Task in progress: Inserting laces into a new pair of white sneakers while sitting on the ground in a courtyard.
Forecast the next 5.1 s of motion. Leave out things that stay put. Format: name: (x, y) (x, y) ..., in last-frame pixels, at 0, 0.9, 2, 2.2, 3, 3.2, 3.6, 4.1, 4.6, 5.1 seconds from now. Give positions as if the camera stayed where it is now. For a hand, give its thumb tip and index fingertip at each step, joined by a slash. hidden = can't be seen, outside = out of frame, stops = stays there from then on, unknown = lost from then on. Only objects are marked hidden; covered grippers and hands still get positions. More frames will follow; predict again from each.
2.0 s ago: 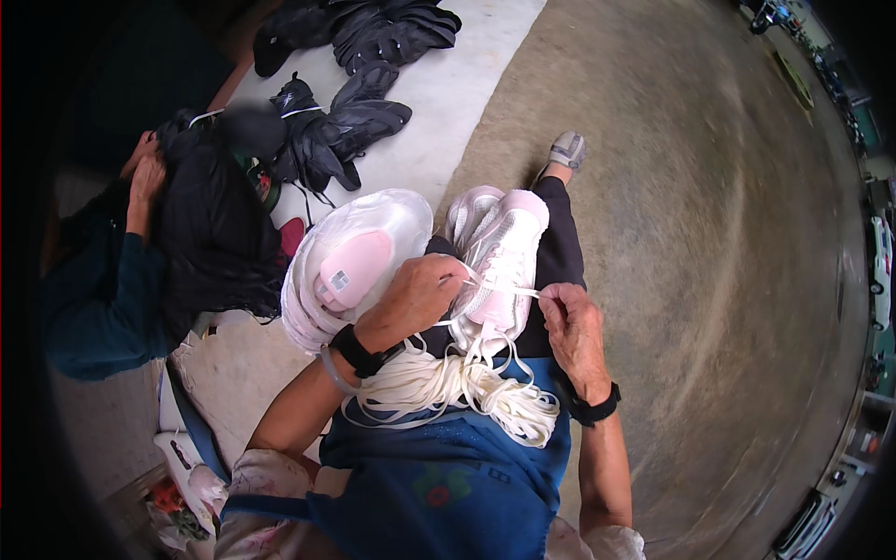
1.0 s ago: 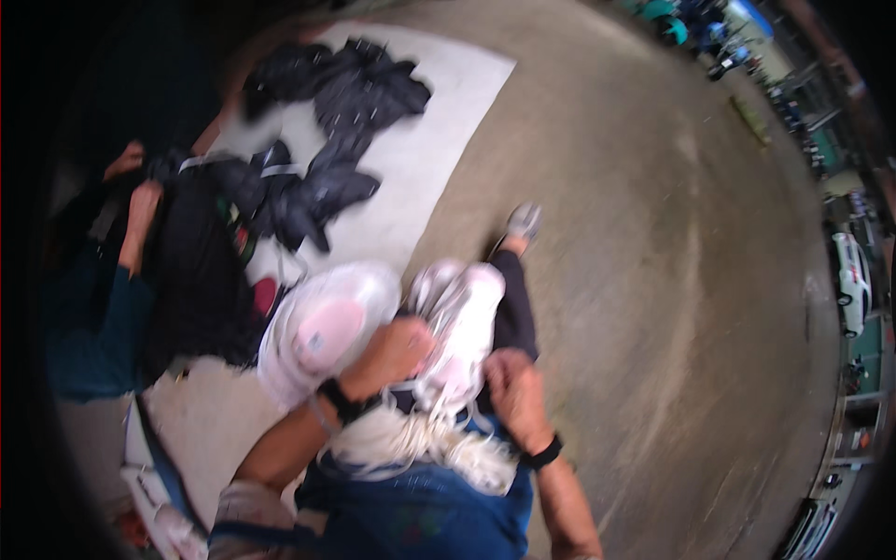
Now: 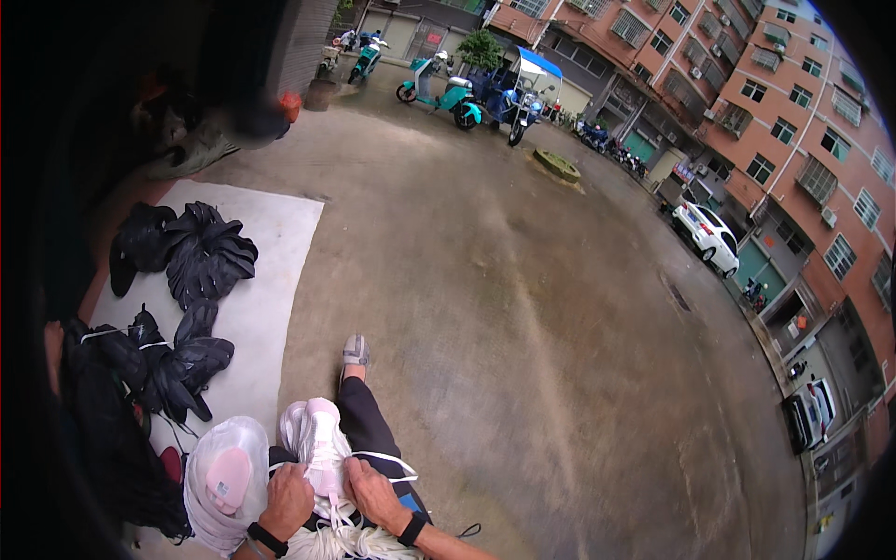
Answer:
white shoelace: (357, 455) (352, 454) (340, 466) (322, 486) (323, 476) (318, 485) (325, 482) (322, 481) (329, 469) (332, 477)
left hand: (307, 488)/(303, 472) (315, 475)/(308, 466) (307, 497)/(304, 502) (324, 505)/(338, 518) (313, 506)/(324, 513) (281, 510)/(291, 518) (253, 511)/(260, 521) (244, 514)/(244, 512) (313, 468)/(307, 460) (303, 469)/(300, 471)
right hand: (348, 481)/(351, 473) (336, 517)/(327, 510) (338, 493)/(343, 496) (346, 523)/(345, 530) (353, 489)/(348, 495) (394, 478)/(391, 487) (454, 448)/(445, 460) (433, 449)/(434, 459) (348, 474)/(349, 465) (353, 468)/(357, 469)

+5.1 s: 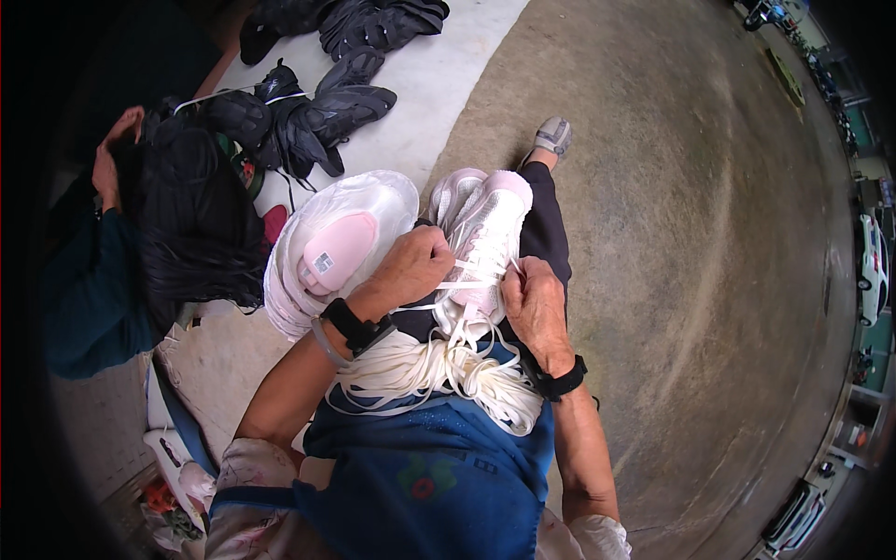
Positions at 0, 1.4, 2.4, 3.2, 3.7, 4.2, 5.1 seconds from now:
white shoelace: (479, 277) (457, 279) (459, 279) (469, 279) (464, 272) (454, 271) (473, 294)
left hand: (446, 255)/(439, 257) (340, 285)/(337, 302) (358, 290)/(354, 297) (363, 237)/(373, 278) (414, 273)/(405, 272) (322, 206)/(337, 208) (423, 308)/(430, 297)
right hand: (513, 275)/(516, 278) (507, 284)/(517, 289) (511, 278)/(521, 294) (514, 271)/(505, 272) (522, 270)/(525, 276) (510, 303)/(510, 295) (537, 313)/(536, 305)

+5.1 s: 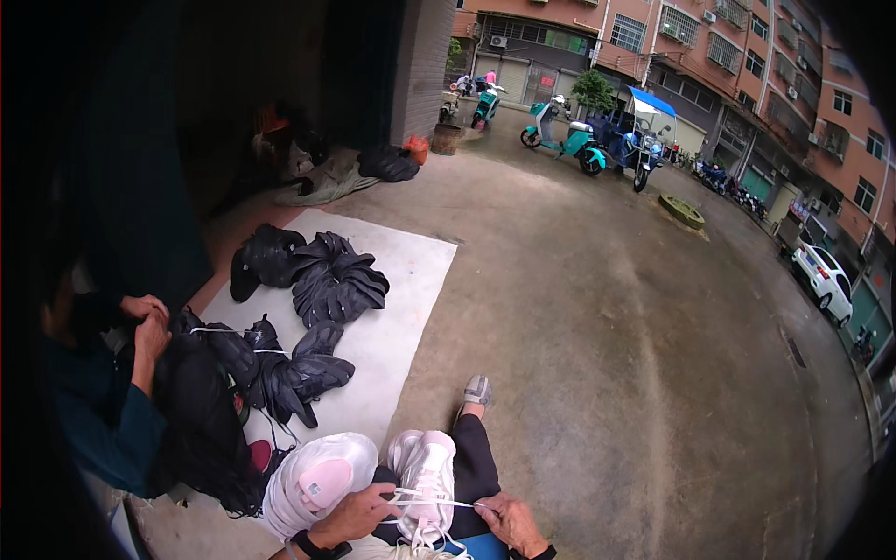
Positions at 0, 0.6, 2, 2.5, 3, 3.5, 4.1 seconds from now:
right hand: (480, 509)/(479, 504) (469, 511)/(465, 504) (454, 514)/(454, 513) (458, 507)/(458, 510) (451, 489)/(457, 490) (459, 487)/(461, 493) (456, 486)/(461, 483)

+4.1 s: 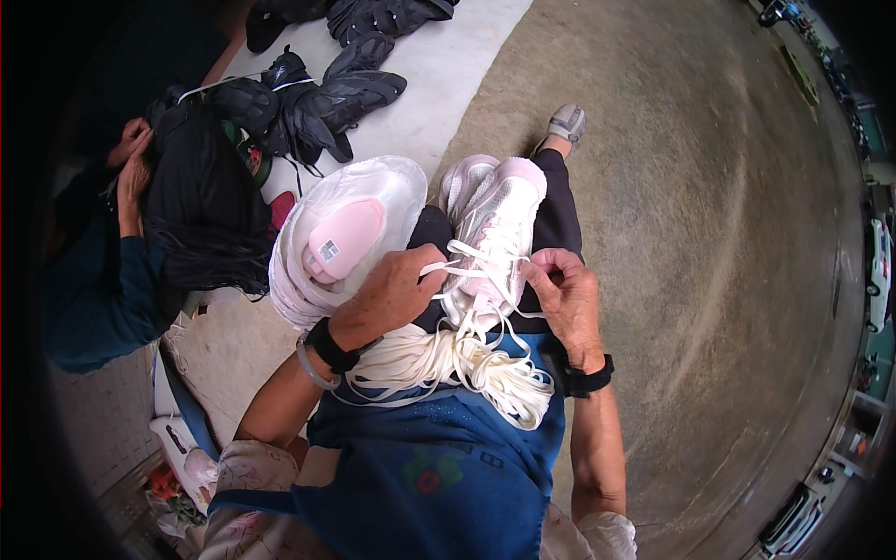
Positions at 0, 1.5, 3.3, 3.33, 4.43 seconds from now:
left hand: (442, 272)/(438, 266) (450, 254)/(443, 249) (444, 272)/(440, 277) stops
right hand: (527, 267)/(533, 263) (536, 278)/(539, 271) (544, 313)/(541, 306) (541, 310)/(538, 302) (528, 291)/(529, 290)

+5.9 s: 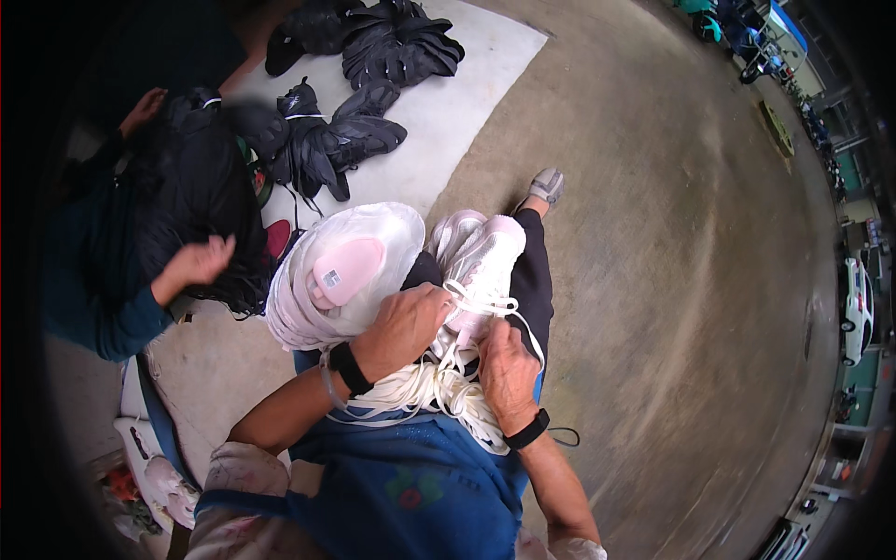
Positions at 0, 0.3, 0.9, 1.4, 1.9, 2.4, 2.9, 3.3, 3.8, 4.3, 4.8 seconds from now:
white shoelace: (487, 305) (487, 304) (468, 299) (489, 306) stops
left hand: (447, 314)/(442, 303) (447, 326)/(444, 300) (448, 325)/(444, 312) (439, 310)/(440, 297) (436, 307)/(441, 295) (443, 293)/(445, 267) (434, 310)/(424, 308) (435, 312)/(422, 308) (438, 303)/(439, 296) (444, 304)/(443, 300) (440, 293)/(435, 290)
right hand: (489, 341)/(496, 331) (485, 334)/(491, 320) (480, 336)/(486, 322) (446, 334)/(447, 336) (447, 315)/(453, 315) (495, 352)/(490, 370) (501, 371)/(490, 377) (495, 377)/(486, 384) (483, 376)/(476, 380) (484, 370)/(475, 374) (475, 372)/(470, 382)

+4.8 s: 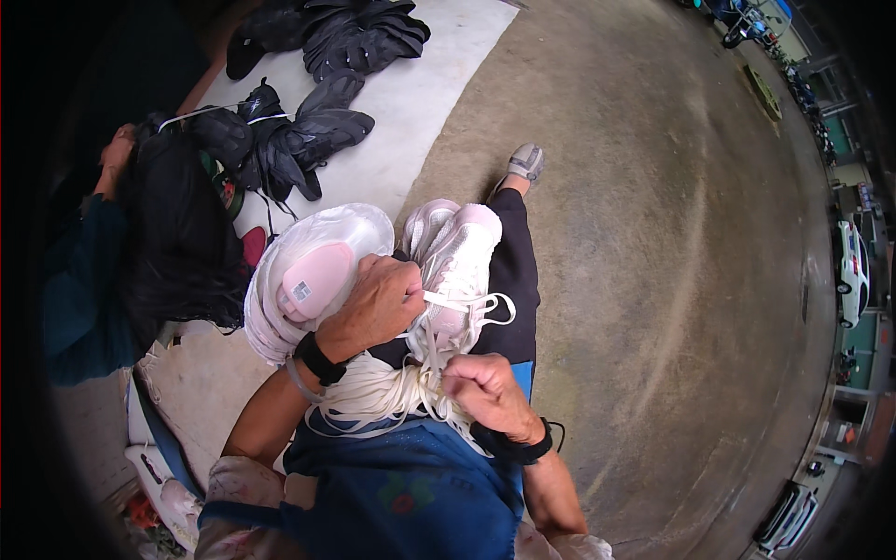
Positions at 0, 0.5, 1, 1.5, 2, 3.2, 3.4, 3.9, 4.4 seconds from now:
white shoelace: (465, 304) (462, 302) (455, 301) (453, 292) (470, 302) (463, 299) (464, 289) (478, 286) (465, 288)
left hand: (415, 293)/(410, 291) (411, 295)/(404, 296) (411, 300)/(408, 296) (424, 303)/(428, 292) (431, 304)/(430, 295) (429, 301)/(430, 286) (431, 300)/(431, 289) (445, 296)/(452, 277) (443, 308)/(450, 289)
right hand: (457, 378)/(452, 389) (408, 362)/(401, 366) (501, 299)/(486, 311) (475, 268)/(464, 275) (509, 282)/(496, 271) (488, 296)/(489, 291) (497, 280)/(498, 273) (511, 284)/(510, 273) (480, 289)/(483, 274)

